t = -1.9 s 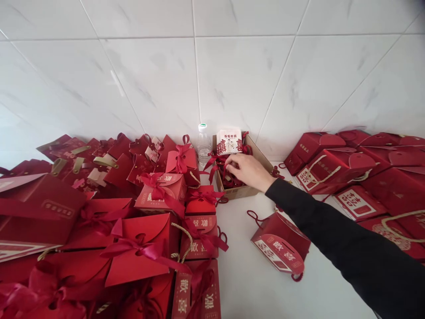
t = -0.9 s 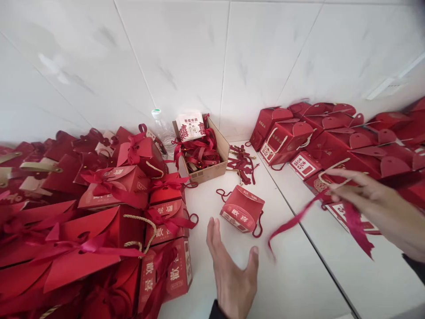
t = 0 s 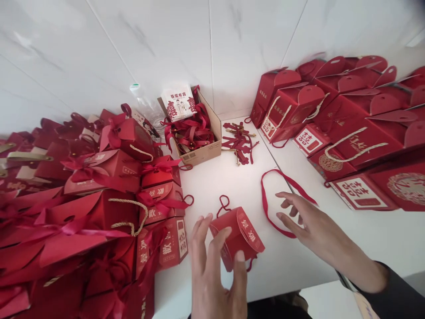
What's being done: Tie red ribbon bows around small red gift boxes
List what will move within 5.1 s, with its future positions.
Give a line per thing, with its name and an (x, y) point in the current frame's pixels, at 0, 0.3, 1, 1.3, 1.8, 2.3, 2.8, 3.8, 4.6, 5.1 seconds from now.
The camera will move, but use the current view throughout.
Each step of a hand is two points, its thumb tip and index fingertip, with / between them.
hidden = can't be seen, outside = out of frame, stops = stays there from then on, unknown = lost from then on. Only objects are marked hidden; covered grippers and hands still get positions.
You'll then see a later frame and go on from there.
small red gift box with cord handles: (236, 237) (236, 235) (233, 236) (230, 232) (232, 233) (234, 234) (233, 234) (227, 238) stops
red satin ribbon: (266, 177) (264, 179) (266, 204) (279, 235) (279, 242) (277, 224) (273, 220) (262, 225) stops
left hand: (228, 249)/(229, 232) (234, 241)/(235, 231) (232, 246)/(231, 223) (236, 255)/(254, 257) (238, 256)/(253, 257) (226, 243)/(232, 231) (227, 240)/(233, 228) (224, 254)/(220, 244) (214, 255)/(202, 242) (216, 254)/(204, 241)
right hand: (277, 210)/(274, 199) (278, 231)/(273, 235) (274, 225)/(273, 226) (266, 241)/(273, 252) (270, 256)/(258, 230) (255, 224)/(257, 232) (250, 208)/(254, 223) (235, 238)/(235, 247) (220, 240)/(221, 252) (220, 238)/(222, 252)

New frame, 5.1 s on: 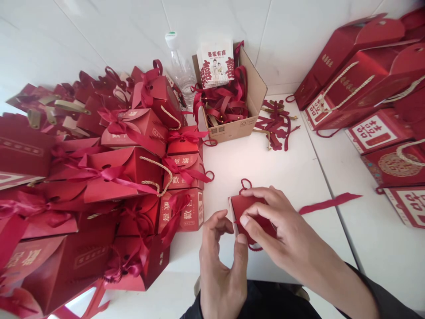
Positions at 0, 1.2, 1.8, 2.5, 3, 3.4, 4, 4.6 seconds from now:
small red gift box with cord handles: (247, 218) (272, 223) (274, 214) (281, 214) (293, 223) (296, 222) (286, 221) (288, 223)
red satin ribbon: (302, 210) (261, 233) (269, 213) (276, 213) (292, 204) (289, 195) (273, 198) (275, 212)
left hand: (238, 229)/(225, 214) (204, 248)/(202, 255) (254, 223)/(251, 216) (230, 203)/(228, 204) (281, 198)/(281, 208) (269, 189)/(265, 198) (268, 190)/(273, 219) (268, 204)/(284, 201)
right hand: (245, 215)/(244, 229) (304, 224)/(303, 204) (309, 220)/(303, 220) (311, 215)/(307, 226) (305, 209)/(294, 211) (300, 191)/(284, 184) (288, 203)/(266, 176) (290, 201)/(268, 199)

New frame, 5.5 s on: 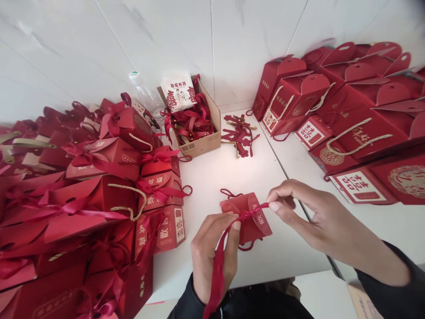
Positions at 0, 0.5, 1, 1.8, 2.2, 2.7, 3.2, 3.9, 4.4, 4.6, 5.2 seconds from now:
red satin ribbon: (244, 215) (244, 216) (246, 217) (246, 221) (247, 219) (245, 215) (243, 206) (243, 214) (246, 221) (244, 220) (244, 208)
left hand: (235, 226)/(243, 219) (218, 226)/(224, 241) (232, 223)/(234, 220) (232, 238)/(228, 230) (221, 216)/(234, 216) (230, 209)/(234, 208) (236, 220)/(246, 216) (219, 216)/(227, 216) (208, 217)/(219, 221) (208, 215)/(216, 223) (233, 223)/(244, 226)
right hand: (272, 203)/(269, 206) (284, 195)/(280, 191) (259, 202)/(255, 201) (266, 206)/(263, 209) (266, 206)/(263, 212) (262, 212)/(255, 206) (257, 216)/(246, 202) (263, 213)/(258, 202) (271, 213)/(264, 203) (270, 211)/(265, 203) (249, 218)/(239, 218)

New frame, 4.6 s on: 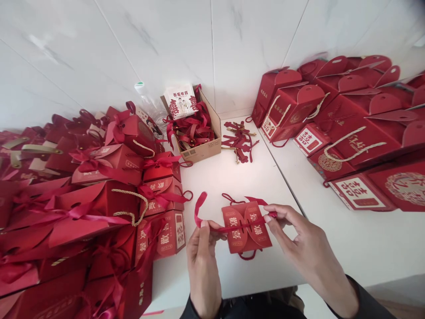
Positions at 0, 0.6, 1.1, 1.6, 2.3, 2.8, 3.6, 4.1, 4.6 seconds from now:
red satin ribbon: (244, 226) (244, 213) (249, 216) (243, 218) (240, 222) (237, 218) (241, 221) (240, 222) (242, 225)
left hand: (209, 221)/(217, 228) (233, 229)/(245, 231) (251, 236)/(254, 235) (236, 225)/(240, 227) (228, 218)/(228, 223) (230, 220)/(218, 210) (227, 219)/(235, 226) (218, 216)/(222, 217) (211, 217)/(219, 227)
right hand: (270, 217)/(264, 209) (248, 223)/(239, 224) (259, 214)/(254, 214) (263, 216)/(261, 213) (255, 226)/(248, 221) (247, 226)/(239, 219) (255, 217)/(249, 215) (254, 215)/(247, 212) (268, 221)/(258, 215)

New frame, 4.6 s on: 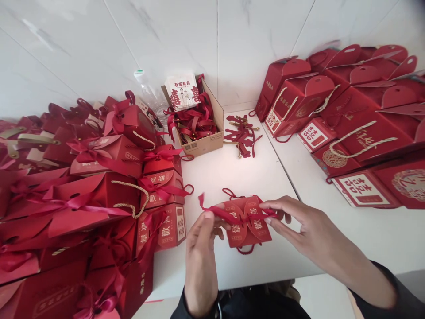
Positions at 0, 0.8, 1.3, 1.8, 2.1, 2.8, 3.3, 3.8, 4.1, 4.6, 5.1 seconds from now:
left hand: (213, 210)/(221, 220) (223, 211)/(225, 221) (221, 214)/(224, 207) (214, 211)/(217, 210) (221, 209)/(225, 207) (229, 203)/(235, 205) (242, 216)/(246, 208) (246, 213)/(240, 205) (249, 228)/(254, 204) (246, 206)/(254, 214) (252, 213)/(260, 229)
right hand: (270, 216)/(261, 210) (271, 217)/(273, 221) (272, 221)/(268, 221) (269, 211)/(267, 212) (266, 211)/(257, 205) (271, 215)/(270, 212) (266, 221)/(259, 212) (270, 215)/(264, 215) (253, 216)/(236, 215) (262, 212)/(254, 205) (257, 207)/(249, 208)

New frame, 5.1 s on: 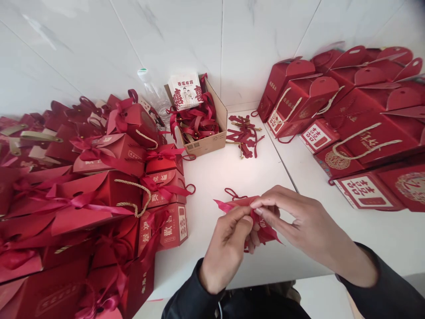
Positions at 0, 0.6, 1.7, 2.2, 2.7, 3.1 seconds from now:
small red gift box with cord handles: (254, 222) (254, 222) (250, 221) (248, 222) stops
red satin ribbon: (253, 214) (252, 212) (249, 219) (247, 221) (249, 218) (246, 218)
left hand: (256, 214)/(263, 229) (255, 205)/(255, 231) (247, 225)/(253, 217) (239, 221)/(252, 221) (245, 228)/(255, 228) (233, 227)/(238, 225)
right hand: (260, 207)/(252, 209) (259, 208)/(260, 216) (256, 216)/(245, 213) (253, 221)/(246, 221) (256, 213)/(258, 222) (265, 209)/(264, 213)

